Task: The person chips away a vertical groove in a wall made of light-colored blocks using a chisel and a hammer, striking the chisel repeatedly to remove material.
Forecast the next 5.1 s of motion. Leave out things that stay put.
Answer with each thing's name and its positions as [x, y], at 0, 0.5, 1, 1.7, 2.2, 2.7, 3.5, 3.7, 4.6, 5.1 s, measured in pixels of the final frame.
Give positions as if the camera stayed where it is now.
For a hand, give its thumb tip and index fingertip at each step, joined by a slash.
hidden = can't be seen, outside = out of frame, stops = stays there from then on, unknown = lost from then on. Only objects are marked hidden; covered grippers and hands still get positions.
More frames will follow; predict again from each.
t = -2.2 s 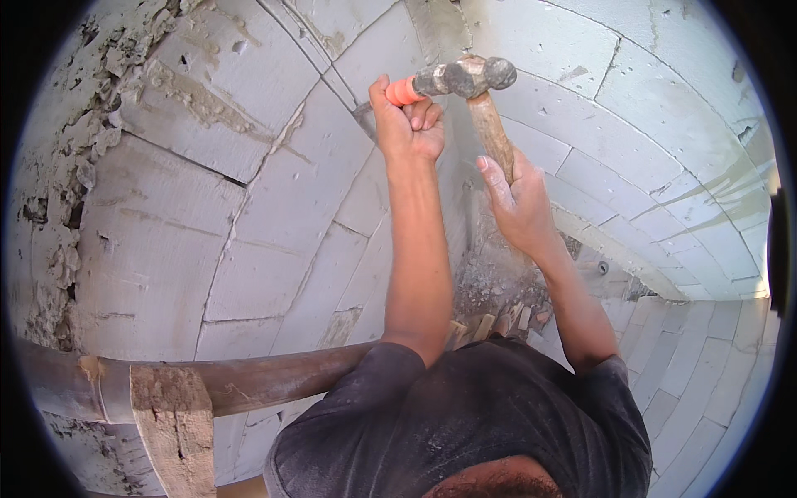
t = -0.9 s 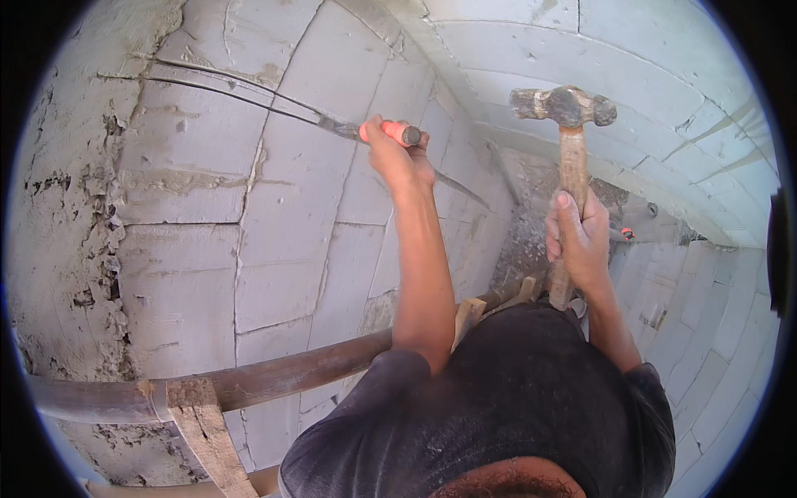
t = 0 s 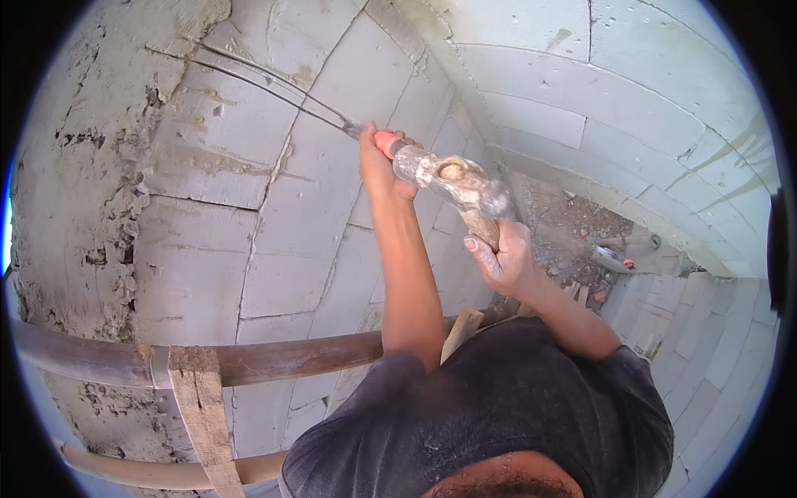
ball-peen hammer with wooden handle: [474, 214] [551, 204] [570, 191] [540, 201] [532, 206] [532, 209] [518, 205] [518, 197] [552, 190] [537, 152]
chisel with orange handle: [380, 139] [416, 164] [400, 144] [406, 131] [397, 150] [398, 149] [401, 128] [389, 134] [389, 135] [379, 109]
left hand: [373, 123]/[387, 133] [430, 155]/[430, 166] [408, 131]/[410, 138] [395, 119]/[413, 126] [400, 138]/[412, 148] [388, 135]/[403, 141] [383, 124]/[400, 124] [375, 126]/[394, 124] [379, 126]/[398, 130] [369, 107]/[390, 99]
right hand: [464, 234]/[474, 212] [538, 218]/[536, 223] [553, 210]/[548, 213] [507, 202]/[503, 210] [522, 220]/[520, 225] [521, 228]/[523, 239] [486, 208]/[492, 201] [493, 214]/[495, 206] [538, 204]/[536, 220] [518, 176]/[515, 191]

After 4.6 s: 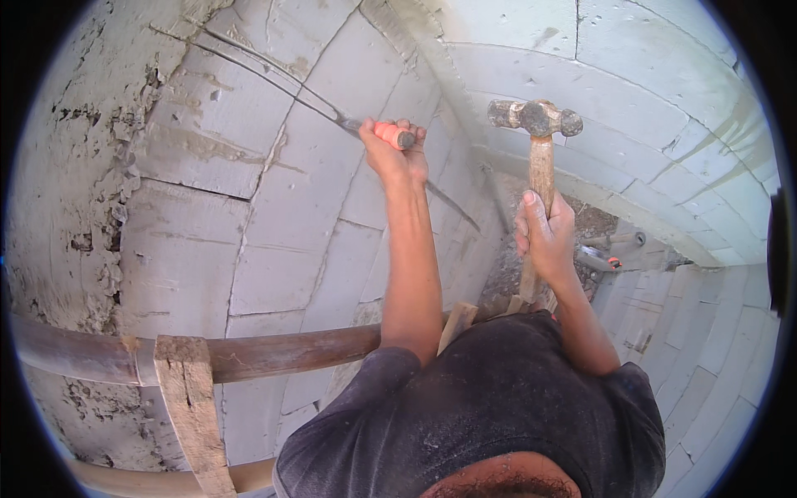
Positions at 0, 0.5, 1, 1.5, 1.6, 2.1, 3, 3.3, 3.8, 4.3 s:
ball-peen hammer with wooden handle: [540, 177] [526, 138] [497, 124] [543, 199] [554, 205] [564, 174] [545, 163] [569, 155] [608, 142] [627, 163]
chisel with orange handle: [379, 131] [369, 105] [367, 98] [421, 168] [416, 158] [405, 121] [388, 116] [387, 120] [380, 109] [368, 103]
left hand: [368, 122]/[388, 125] [359, 103]/[380, 95] [345, 99]/[368, 87] [426, 157]/[429, 172] [421, 146]/[424, 163] [410, 114]/[416, 126] [378, 104]/[395, 115] [375, 109]/[393, 115] [363, 96]/[387, 101] [352, 93]/[376, 94]
right hand: [527, 190]/[526, 208] [509, 160]/[506, 177] [457, 144]/[468, 149] [535, 205]/[536, 220] [544, 212]/[544, 228] [550, 183]/[548, 198] [529, 174]/[528, 193] [556, 171]/[549, 188] [596, 166]/[567, 169] [617, 185]/[576, 155]

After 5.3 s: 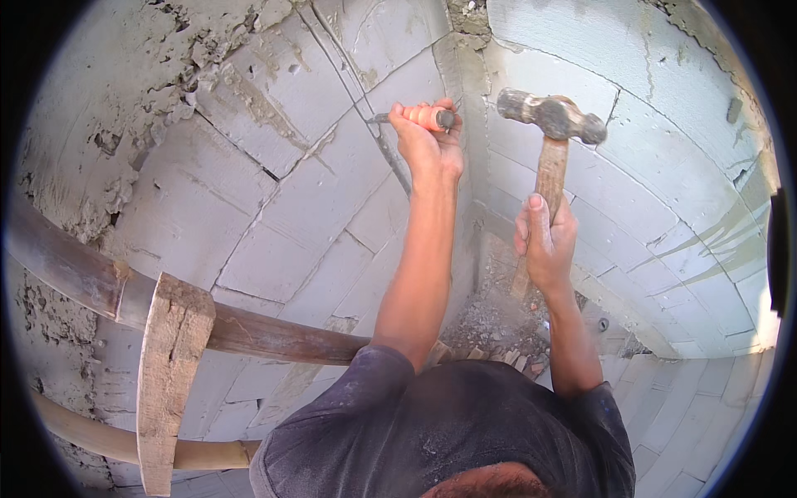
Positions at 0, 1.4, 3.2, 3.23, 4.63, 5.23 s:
ball-peen hammer with wooden handle: [549, 181] [582, 129] [592, 185] [595, 187] [609, 134] [601, 122]
chisel with orange handle: [412, 117] [405, 100] [420, 111] [420, 111] [409, 70] [414, 101]
left hand: [404, 107]/[429, 107] [395, 95]/[423, 83] [407, 96]/[435, 105] [405, 95]/[433, 103] [391, 67]/[426, 48] [406, 93]/[437, 84]
right hand: [536, 193]/[528, 198] [570, 138]/[554, 151] [580, 194]/[566, 211] [582, 195]/[567, 212] [562, 143]/[544, 141] [591, 135]/[570, 153]

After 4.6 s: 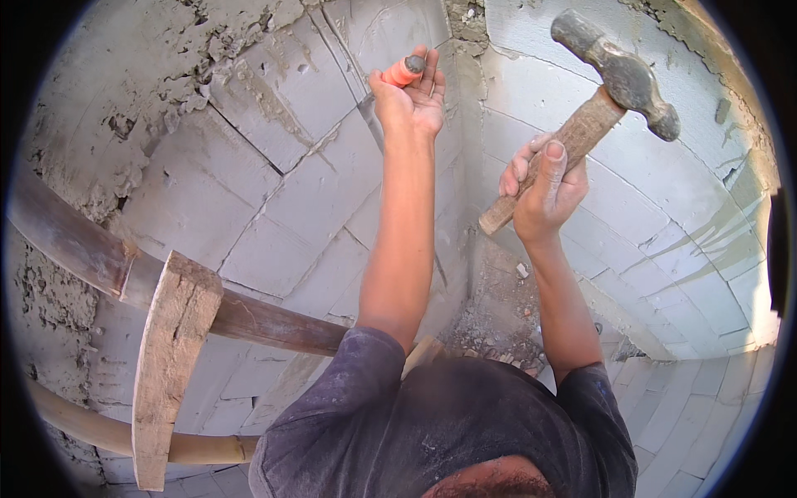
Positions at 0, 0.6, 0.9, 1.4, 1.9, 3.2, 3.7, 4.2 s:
ball-peen hammer with wooden handle: [582, 131] [572, 119] [558, 123] [481, 118] [558, 105] [568, 261] [672, 257] [631, 174]
chisel with orange handle: [392, 77] [397, 107] [399, 105] [391, 90] [386, 94] [410, 102] [405, 87] [413, 75]
left hand: [375, 75]/[408, 56] [389, 99]/[419, 90] [386, 100]/[419, 94] [378, 86]/[414, 70] [372, 84]/[406, 71] [397, 89]/[424, 94] [387, 77]/[417, 75] [392, 67]/[421, 61]
right hand: [536, 141]/[520, 140] [563, 131]/[544, 149] [546, 140]/[531, 160] [487, 129]/[490, 134] [505, 121]/[503, 142] [562, 263]/[552, 281] [683, 254]/[641, 221] [588, 159]/[560, 159]

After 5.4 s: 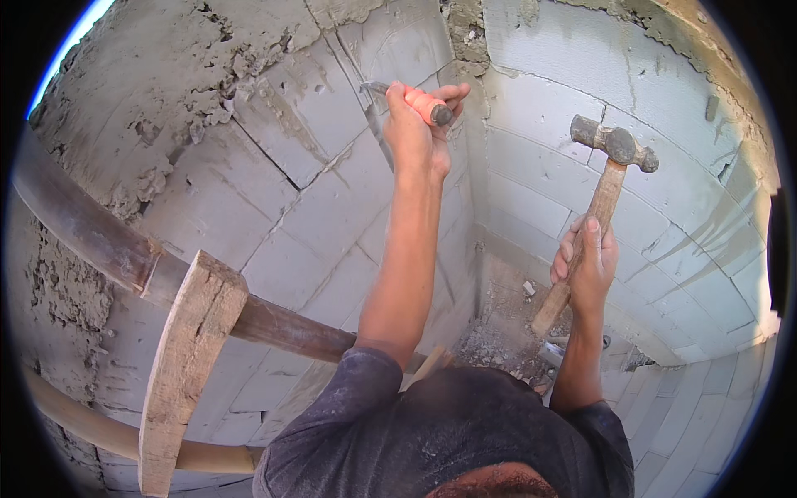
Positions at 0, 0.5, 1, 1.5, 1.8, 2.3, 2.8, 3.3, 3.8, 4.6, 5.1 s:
ball-peen hammer with wooden handle: [599, 213] [662, 205] [655, 126] [542, 94] [611, 93] [585, 203] [578, 204] [513, 111] [542, 186] [550, 293] [555, 267]
chisel with orange handle: [411, 100] [410, 90] [410, 71] [412, 65] [410, 59] [416, 111] [395, 95] [399, 81] [413, 130] [426, 157] [417, 135]
left hand: [399, 86]/[423, 89] [391, 81]/[421, 77] [388, 65]/[426, 53] [389, 62]/[423, 46] [388, 56]/[425, 39] [409, 102]/[433, 102] [379, 90]/[411, 85] [383, 76]/[419, 65] [417, 121]/[435, 128] [420, 145]/[437, 154] [416, 120]/[434, 127]
right hand: [594, 215]/[576, 228] [650, 197]/[614, 196] [647, 118]/[609, 122] [524, 103]/[520, 124] [567, 96]/[548, 107] [578, 207]/[564, 225] [571, 210]/[559, 229] [495, 125]/[504, 142] [531, 192]/[531, 212] [543, 294]/[541, 306] [549, 274]/[545, 289]

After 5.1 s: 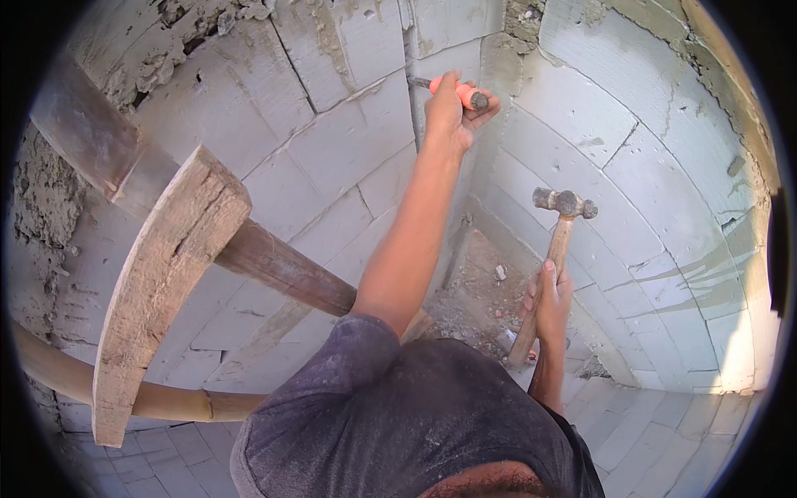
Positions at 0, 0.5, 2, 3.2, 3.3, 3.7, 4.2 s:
ball-peen hammer with wooden handle: [555, 255] [596, 99] [565, 271] [530, 50] [574, 32] [631, 27] [541, 60]
chisel with orange handle: [450, 90] [447, 54] [455, 88] [431, 26] [435, 22] [446, 20] [442, 26]
left hand: [453, 75]/[469, 87] [440, 39]/[468, 42] [444, 75]/[469, 84] [416, 24]/[454, 11] [420, 13]/outside [429, 14]/[464, 1] [432, 17]/[456, 15]
right hand: [549, 260]/[541, 274] [575, 101]/[560, 107] [561, 271]/[548, 285] [540, 40]/[541, 67] [569, 29]/[561, 57] [630, 9]/[606, 30] [528, 63]/[535, 90]

